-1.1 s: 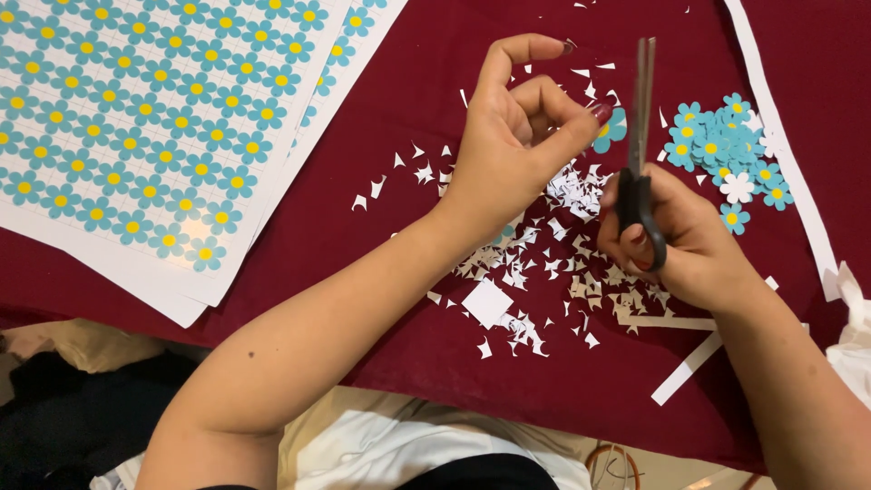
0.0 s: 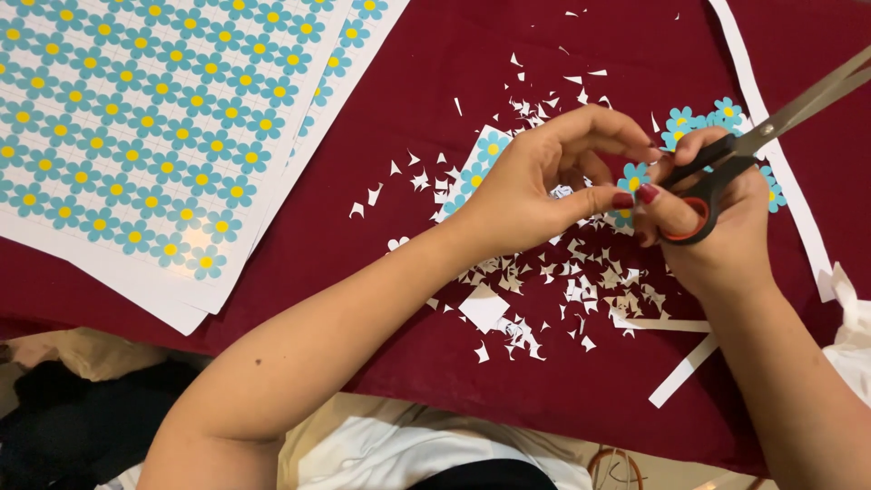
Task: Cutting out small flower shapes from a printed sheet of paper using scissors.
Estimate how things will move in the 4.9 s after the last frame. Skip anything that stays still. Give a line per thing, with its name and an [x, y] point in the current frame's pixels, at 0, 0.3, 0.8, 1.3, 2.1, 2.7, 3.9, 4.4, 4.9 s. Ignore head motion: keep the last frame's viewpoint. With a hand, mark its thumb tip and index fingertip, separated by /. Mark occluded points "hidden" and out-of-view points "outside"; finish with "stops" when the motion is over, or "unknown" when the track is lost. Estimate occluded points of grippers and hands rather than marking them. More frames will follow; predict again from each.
black and red handled scissors: [742, 147] [689, 156] [633, 206] [635, 205] [635, 206] [637, 208] [638, 210] stops
small blue paper flower: [631, 188] [602, 111] [598, 109] [612, 139] [612, 144] [613, 145] stops
left hand: [628, 197]/[646, 149] [591, 122]/[571, 37] [588, 119]/[554, 17] [601, 149]/[576, 24] [601, 156]/[587, 35] [603, 154]/[591, 33] [604, 176]/[585, 19] [605, 172]/[585, 19] [603, 163]/[592, 25]
right hand: [645, 189]/[683, 164] [694, 222]/[630, 200] [649, 274]/[598, 247] [647, 274]/[599, 246] [661, 274]/[599, 249] [670, 278]/[599, 253] [664, 278]/[601, 252] [654, 279]/[602, 252] [651, 289]/[606, 260]

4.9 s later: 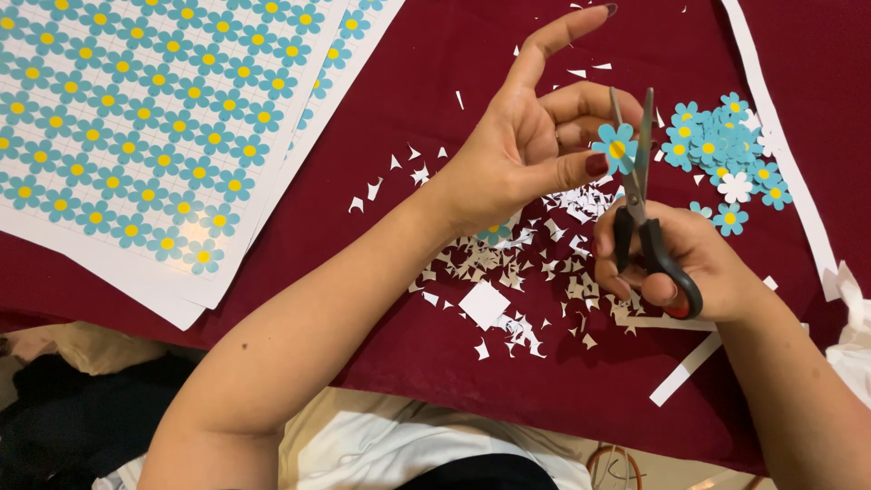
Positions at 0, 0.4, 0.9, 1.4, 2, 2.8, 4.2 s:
black and red handled scissors: [637, 211] [634, 214] [632, 215] [629, 216] [626, 229] [628, 227] [627, 216]
small blue paper flower: [616, 148] [616, 149] [615, 149] [614, 152] [595, 118] [617, 162] [619, 148]
left hand: [609, 160]/[599, 18] [607, 160]/[600, 26] [610, 158]/[606, 28] [605, 161]/[616, 37] [585, 126]/[601, 34] [604, 151]/[636, 138] [614, 166]/[629, 125]
right hand: [656, 289]/[610, 259] [648, 292]/[611, 263] [646, 296]/[611, 263] [632, 295]/[614, 268] [655, 304]/[600, 277] [654, 308]/[599, 276] [649, 301]/[610, 270]

